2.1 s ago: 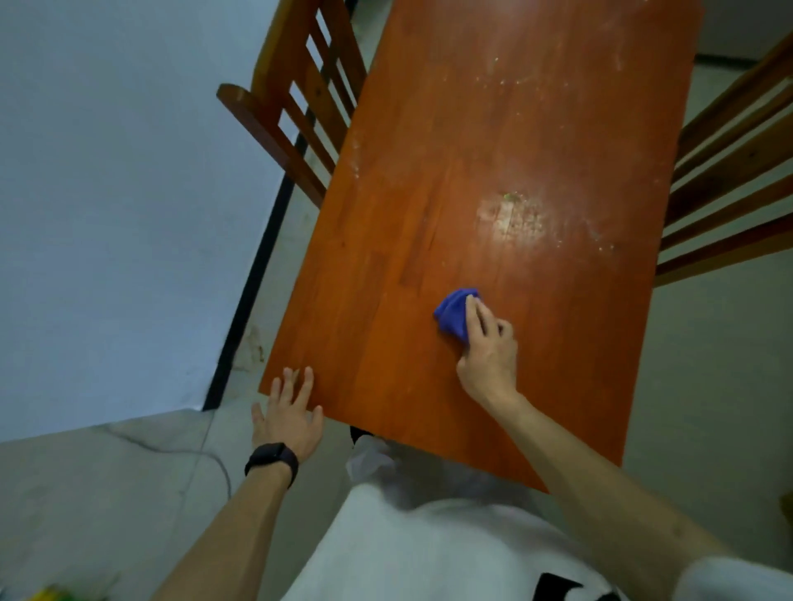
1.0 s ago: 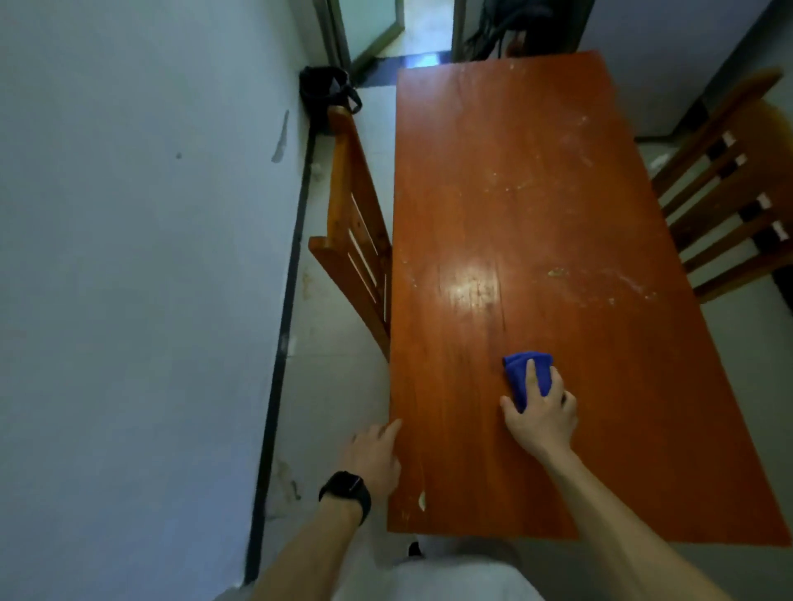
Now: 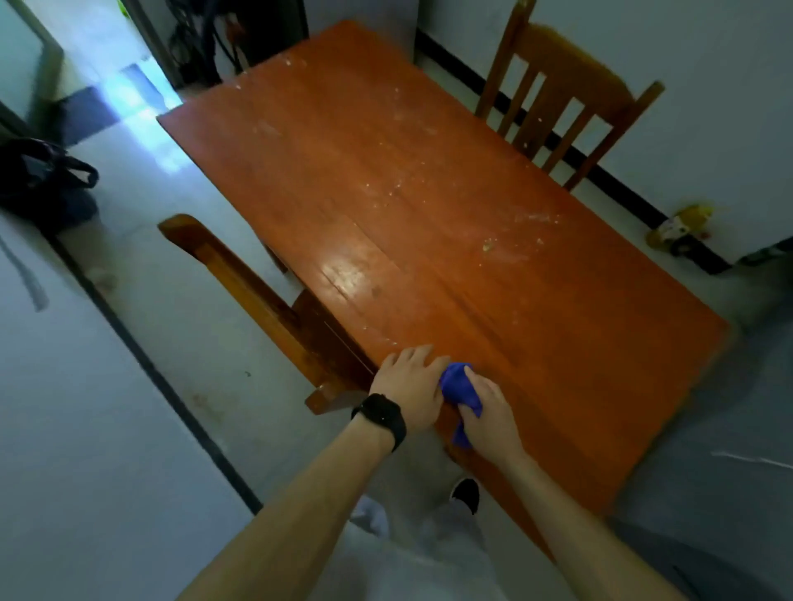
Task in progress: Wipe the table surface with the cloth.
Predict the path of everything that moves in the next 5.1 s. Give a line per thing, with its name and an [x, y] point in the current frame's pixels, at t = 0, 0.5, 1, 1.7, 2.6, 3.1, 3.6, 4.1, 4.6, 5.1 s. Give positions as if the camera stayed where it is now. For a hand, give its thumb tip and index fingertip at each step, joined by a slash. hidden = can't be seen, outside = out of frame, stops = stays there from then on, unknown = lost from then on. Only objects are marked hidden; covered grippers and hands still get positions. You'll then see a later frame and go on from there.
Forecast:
blue cloth: [460, 392] [566, 324] [500, 291] [465, 393] [443, 344] [464, 367] [489, 382] [454, 325] [354, 252] [333, 248]
left hand: [440, 381]/[448, 350] [396, 304]/[413, 281] [352, 294]/[383, 259] [306, 272]/[356, 257] [305, 274]/[357, 259] [306, 276]/[358, 260] [308, 275]/[359, 259] [309, 276]/[357, 257] [286, 225]/[334, 193] [269, 201]/[323, 168]
right hand: [464, 405]/[467, 371] [565, 331]/[592, 317] [500, 314]/[521, 289] [456, 397]/[500, 409] [431, 352]/[468, 342] [436, 372]/[478, 370] [470, 401]/[518, 393] [445, 336]/[488, 329] [352, 251]/[386, 255] [320, 256]/[350, 254]

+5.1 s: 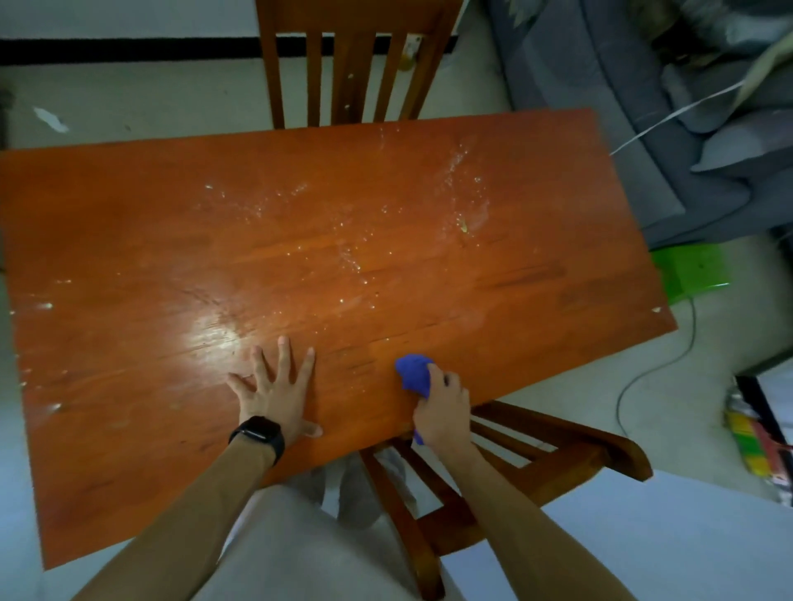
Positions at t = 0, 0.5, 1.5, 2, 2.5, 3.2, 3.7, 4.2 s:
blue cloth: [416, 378] [527, 312] [441, 313] [407, 337] [358, 366] [416, 336] [368, 369] [386, 376]
left hand: [325, 430]/[308, 344] [326, 432]/[308, 343] [322, 430]/[309, 344] [329, 435]/[312, 344] [321, 433]/[305, 349] [237, 443]/[213, 393] stops
right hand: [426, 397]/[432, 363] [510, 327]/[537, 308] [452, 329]/[452, 296] [419, 349]/[417, 315] [375, 379]/[372, 345] [419, 364]/[437, 323] [358, 392]/[375, 358] [386, 412]/[415, 370]

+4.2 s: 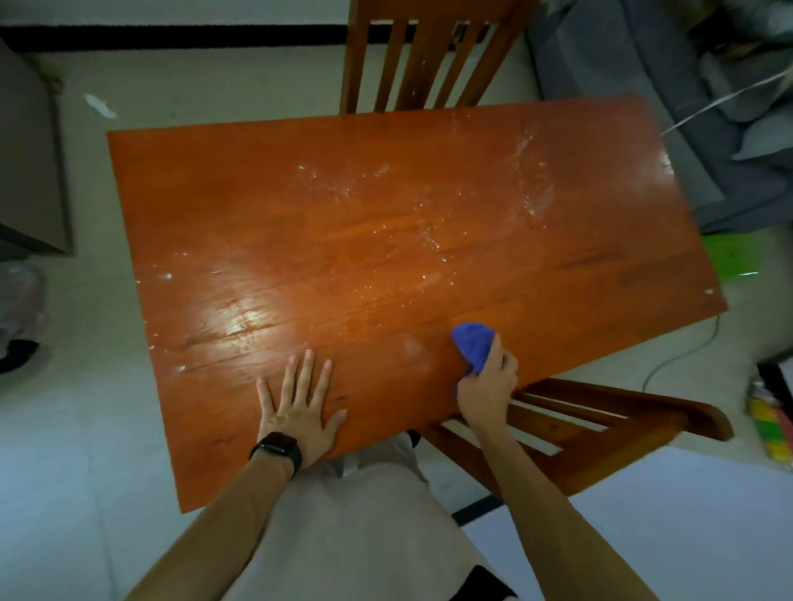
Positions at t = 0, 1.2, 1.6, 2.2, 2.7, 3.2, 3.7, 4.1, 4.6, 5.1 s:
blue cloth: [473, 346] [481, 323] [441, 315] [437, 320] [365, 350] [353, 369] [267, 408] [244, 409] [667, 280] [755, 249]
left hand: [345, 402]/[322, 358] [344, 404]/[321, 359] [344, 404]/[321, 359] [331, 404]/[308, 358] [243, 486]/[173, 478] [235, 488]/[171, 475] [178, 527]/[127, 496] [184, 493]/[156, 453] [564, 314]/[553, 272] [638, 271]/[623, 238]
right hand: [475, 379]/[501, 341] [467, 345]/[496, 317] [445, 341]/[459, 300] [433, 354]/[448, 311] [375, 385]/[376, 338] [361, 410]/[364, 362] [278, 448]/[276, 398] [273, 420]/[246, 390] [673, 296]/[679, 250] [766, 265]/[770, 223]

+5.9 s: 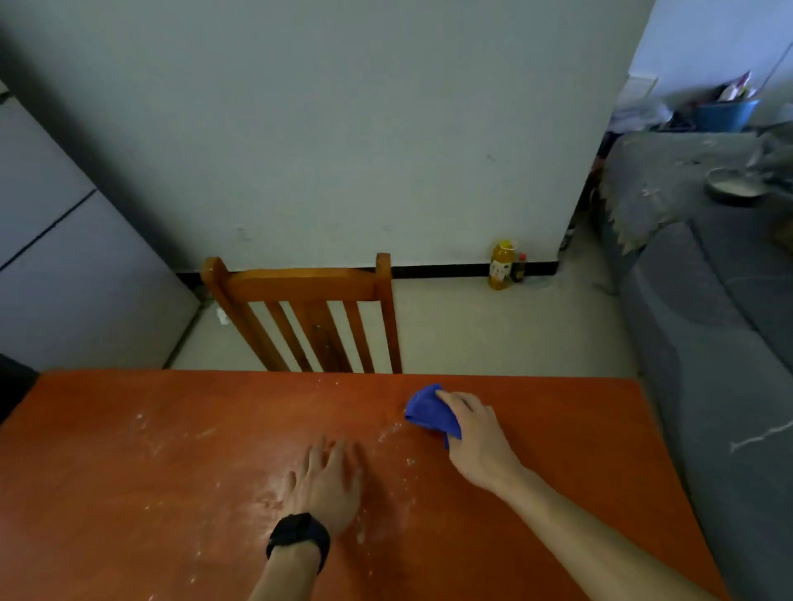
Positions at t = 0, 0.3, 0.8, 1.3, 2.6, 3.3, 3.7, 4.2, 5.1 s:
blue cloth: [431, 413] [395, 382] [394, 393] [397, 411] [425, 429] [399, 372] [399, 433] [460, 458] [256, 578]
left hand: [359, 459]/[342, 431] [366, 404]/[342, 378] [364, 405]/[340, 381] [364, 404]/[338, 381] [366, 407]/[343, 382] [322, 459]/[312, 425] [323, 459]/[311, 426] [273, 542]/[260, 496] outside/[190, 567]
right hand: [450, 433]/[439, 387] [406, 400]/[397, 355] [411, 395]/[393, 362] [405, 408]/[391, 386] [447, 458]/[432, 411] [416, 391]/[409, 356] [419, 451]/[401, 412] [467, 498]/[476, 450] outside/[271, 543]

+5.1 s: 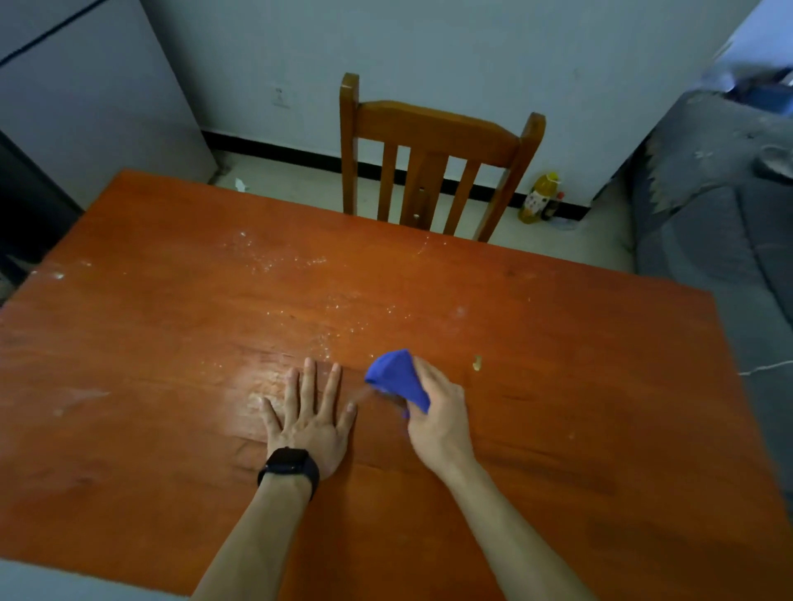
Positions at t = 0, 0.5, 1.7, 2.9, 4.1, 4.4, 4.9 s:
blue cloth: [396, 378] [366, 387] [331, 400] [357, 441] [147, 421] [341, 389] [311, 353]
left hand: [349, 399]/[332, 361] [351, 400]/[333, 361] [187, 473]/[167, 430] [168, 500]/[160, 428] [25, 429]/[54, 375] [36, 427]/[63, 373] [36, 428]/[71, 374]
right hand: [412, 397]/[411, 353] [385, 408]/[382, 368] [351, 432]/[355, 383] [334, 488]/[366, 449] [132, 464]/[163, 407] [320, 425]/[361, 383] [305, 394]/[331, 350]

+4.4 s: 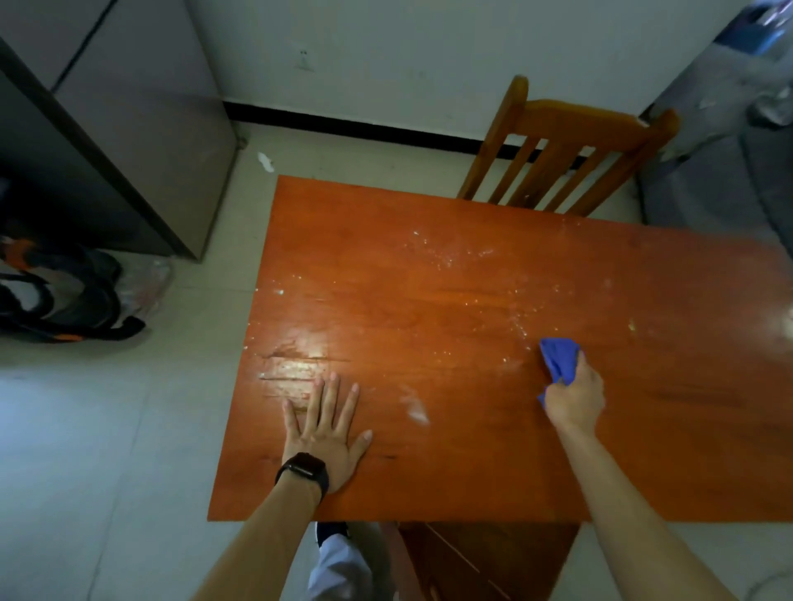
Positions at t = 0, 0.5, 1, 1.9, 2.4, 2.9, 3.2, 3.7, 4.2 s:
blue cloth: [559, 361] [524, 335] [488, 370] [336, 383] [464, 363] [641, 350] [679, 335] [678, 368] [641, 352]
left hand: [370, 425]/[351, 380] [377, 426]/[354, 380] [333, 434]/[326, 385] [242, 390]/[271, 377] [398, 280]/[421, 265] [529, 251]/[551, 242] [528, 257]/[548, 248] stops
right hand: [554, 390]/[573, 354] [531, 368]/[541, 331] [492, 404]/[502, 365] [345, 400]/[354, 365] [435, 368]/[469, 366] [631, 355]/[657, 351] [667, 332]/[691, 345] [663, 381]/[692, 382] [626, 370]/[657, 363]

